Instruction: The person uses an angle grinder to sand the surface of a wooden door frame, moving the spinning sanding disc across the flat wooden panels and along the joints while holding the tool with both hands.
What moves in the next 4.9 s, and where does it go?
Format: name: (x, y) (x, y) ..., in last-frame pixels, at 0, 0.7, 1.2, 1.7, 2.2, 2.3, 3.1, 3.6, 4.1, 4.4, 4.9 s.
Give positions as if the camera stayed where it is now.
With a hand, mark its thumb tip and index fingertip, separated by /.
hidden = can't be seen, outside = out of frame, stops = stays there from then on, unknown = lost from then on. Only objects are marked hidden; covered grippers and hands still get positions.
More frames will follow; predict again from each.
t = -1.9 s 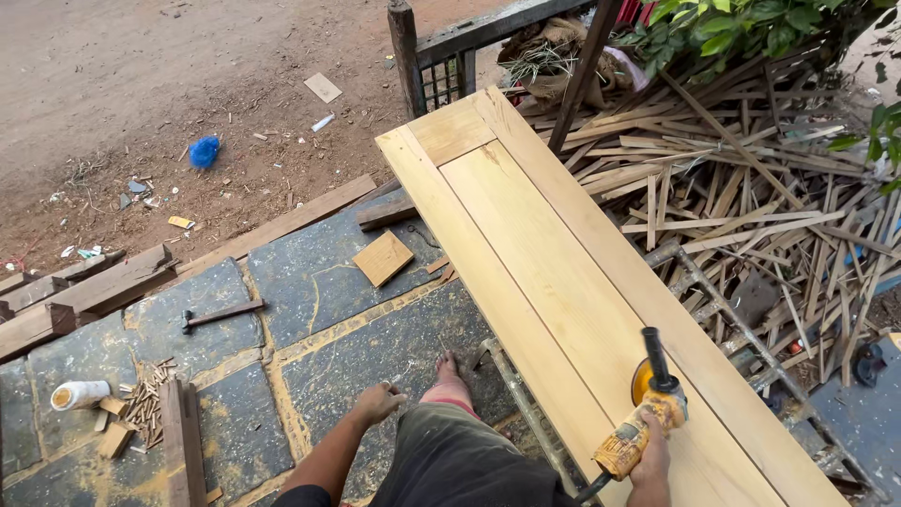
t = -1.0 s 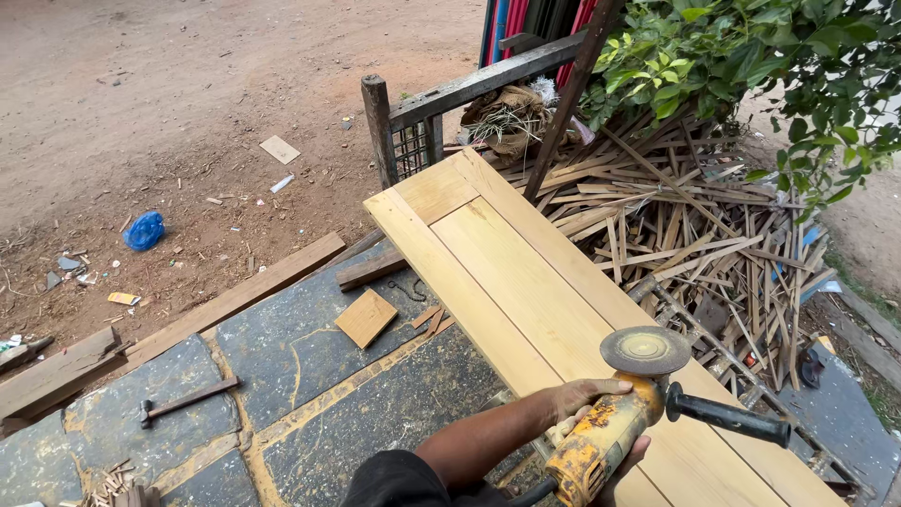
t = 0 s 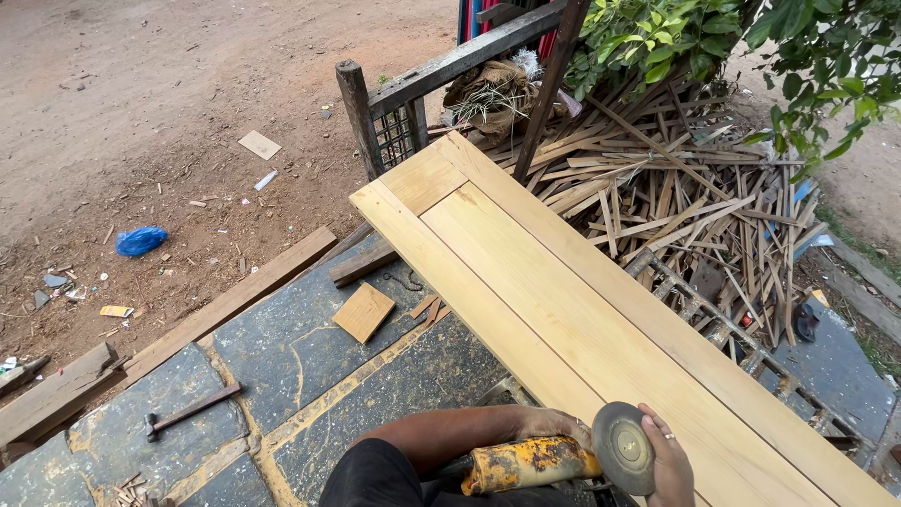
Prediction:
yellow angle grinder: (556, 459) (554, 457) (531, 440) (529, 443) (522, 429) (520, 417) (582, 470) (563, 444) (555, 406) (535, 388) (461, 281)
left hand: (590, 448)/(598, 458) (581, 438)/(584, 426) (561, 417)/(560, 403) (560, 412)/(565, 400) (545, 401)/(558, 390) (546, 386)/(559, 368) (547, 428)/(550, 408) (498, 423)/(484, 410) (484, 388)/(487, 377) (478, 359)/(483, 352) (434, 274)/(435, 266)
right hand: (648, 422)/(639, 410) (647, 425)/(643, 412) (580, 389)/(608, 379) (552, 395)/(587, 364) (575, 413)/(585, 374) (607, 418)/(604, 405) outside outside (581, 485)/(584, 457) (538, 386)/(532, 394) (461, 271)/(482, 270)

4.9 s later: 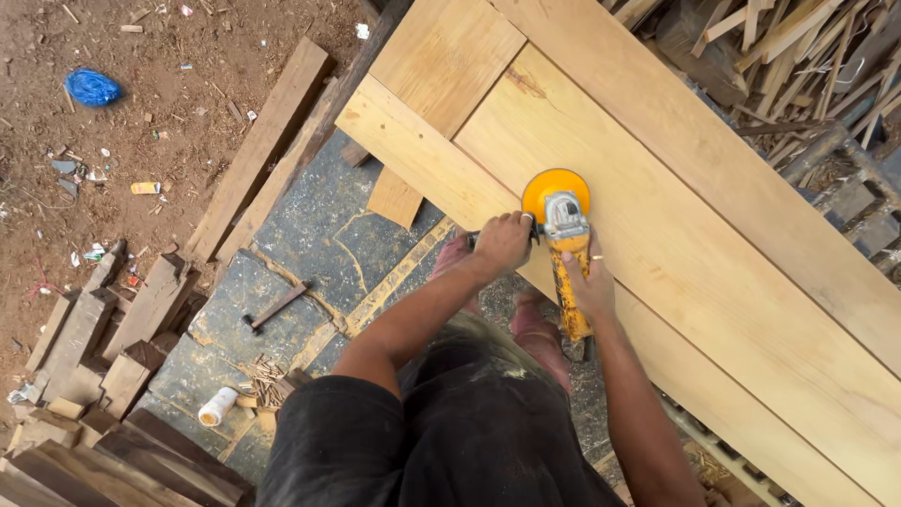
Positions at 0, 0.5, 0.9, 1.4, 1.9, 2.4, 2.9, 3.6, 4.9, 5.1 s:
yellow angle grinder: (567, 251) (533, 160) (539, 106) (558, 145) (601, 176) (508, 138) (495, 175) (597, 170) (630, 254) (549, 185)
left hand: (525, 240)/(522, 224) (491, 159)/(490, 144) (498, 104)/(495, 86) (516, 140)/(513, 120) (572, 154)/(573, 142) (468, 139)/(465, 122) (454, 180)/(449, 162) (560, 152)/(557, 139) (611, 229)/(614, 211) (517, 167)/(513, 152)
right hand: (566, 251)/(593, 222) (532, 161)/(558, 132) (539, 100)/(567, 75) (559, 137)/(582, 120) (605, 171)/(617, 157) (507, 128)/(528, 103) (494, 173)/(516, 146) (602, 166)/(619, 153) (640, 254)/(648, 241) (551, 181)/(564, 165)

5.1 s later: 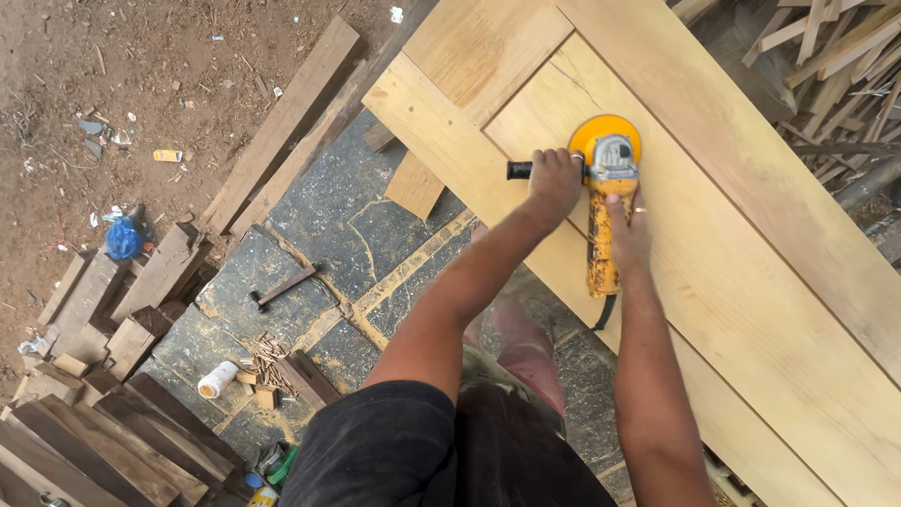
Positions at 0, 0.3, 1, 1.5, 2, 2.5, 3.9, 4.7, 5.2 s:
yellow angle grinder: (610, 200) (524, 157) (599, 247) (689, 333) (741, 409) (617, 211) (812, 463) (673, 338) (692, 358)
left hand: (575, 176)/(572, 160) (484, 143)/(480, 132) (558, 227)/(554, 212) (652, 303)/(653, 284) (724, 377)/(748, 356) (578, 186)/(574, 163) (812, 425)/(823, 412) (634, 303)/(636, 282) (644, 332)/(643, 312)
right hand: (615, 199)/(629, 180) (521, 153)/(546, 132) (600, 248)/(621, 230) (699, 339)/(704, 323) (757, 420)/(755, 405) (632, 219)/(653, 201) (844, 484)/(833, 470) (697, 361)/(703, 339) (716, 390)/(730, 358)

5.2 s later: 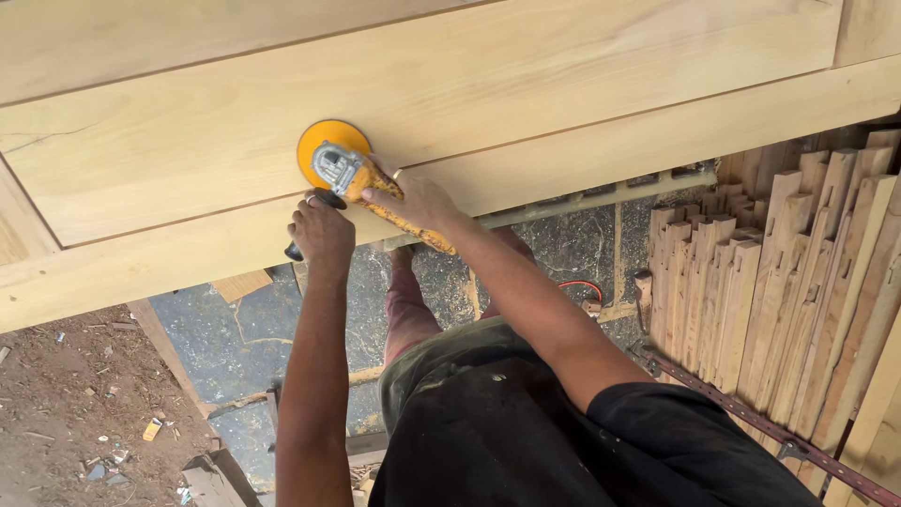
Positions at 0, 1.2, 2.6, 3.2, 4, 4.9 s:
yellow angle grinder: (369, 186) (519, 87) (703, 37) (617, 117) (372, 202) (70, 233)
left hand: (333, 214)/(316, 204) (473, 77)/(466, 62) (646, 38)/(636, 25) (574, 132)/(559, 108) (347, 226)/(329, 220) (96, 256)/(95, 254)
right hand: (367, 199)/(375, 153) (525, 79)/(517, 67) (725, 16)/(710, 10) (622, 112)/(608, 103) (352, 207)/(351, 176) (21, 263)/(23, 224)

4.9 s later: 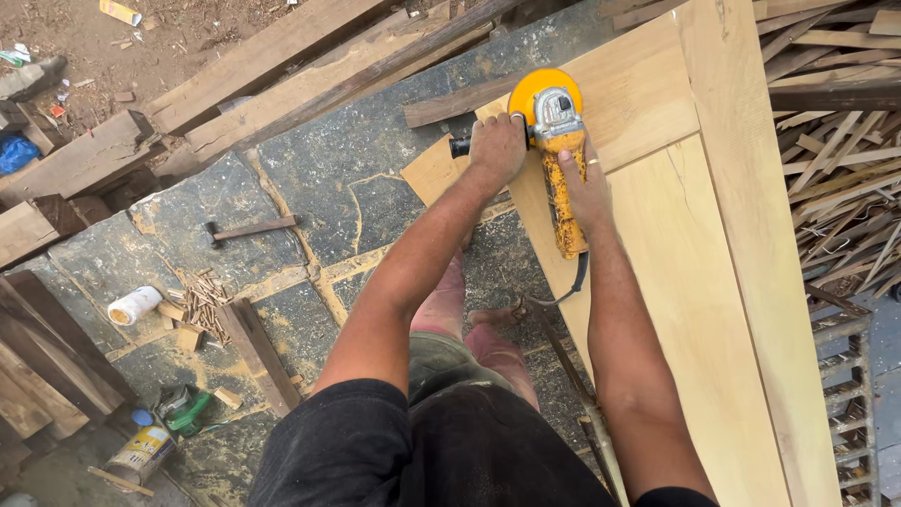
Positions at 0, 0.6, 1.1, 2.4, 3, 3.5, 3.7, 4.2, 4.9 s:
yellow angle grinder: (560, 155) (549, 170) (580, 239) (616, 88) (686, 97) (682, 117) (678, 125) (641, 106) (528, 186)
left hand: (514, 140)/(511, 130) (506, 159)/(502, 145) (535, 225)/(531, 210) (570, 62)/(569, 46) (643, 65)/(644, 47) (638, 88)/(638, 70) (634, 96)/(633, 81) (591, 89)/(586, 69) (482, 184)/(472, 166)
right hand: (562, 152)/(580, 128) (554, 168)/(573, 147) (585, 239)/(600, 217) (628, 69)/(648, 64) (713, 77)/(722, 76) (706, 98)/(716, 98) (702, 109)/(709, 106) (658, 92)/(675, 83) (532, 187)/(554, 168)

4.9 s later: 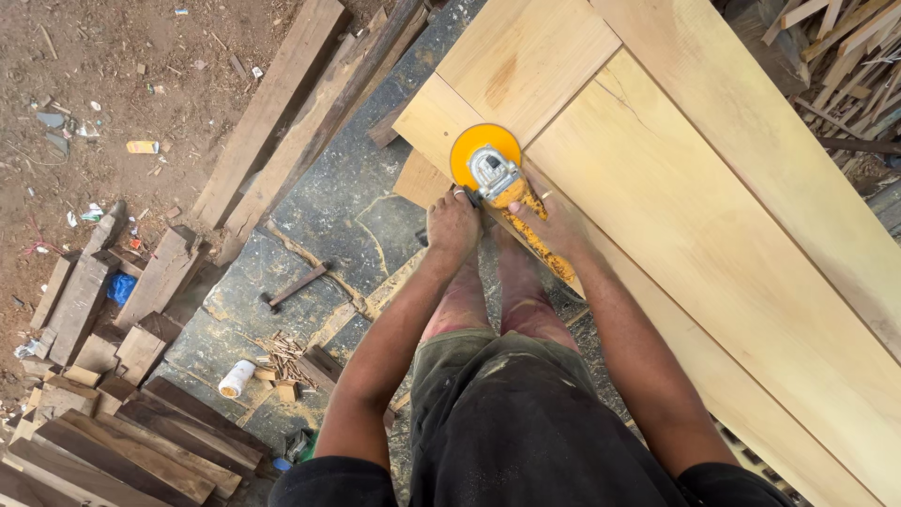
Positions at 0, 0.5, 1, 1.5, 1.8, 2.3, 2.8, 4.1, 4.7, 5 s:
yellow angle grinder: (512, 197) (490, 202) (543, 52) outside (651, 15) (703, 123) (656, 64) (618, 51) (653, 125) (657, 150)
left hand: (472, 212)/(457, 198) (456, 219)/(439, 205) (485, 65)/(480, 46) outside outside (675, 85)/(677, 69) (626, 30)/(629, 11) (564, 48)/(553, 26) (605, 111)/(597, 93) (615, 132)/(610, 113)
right hand: (511, 206)/(528, 172) (491, 214)/(504, 175) (547, 46)/(567, 23) outside outside (727, 111)/(721, 103) (678, 45)/(670, 39) (628, 29)/(641, 20) (668, 115)/(672, 98) (671, 146)/(669, 135)

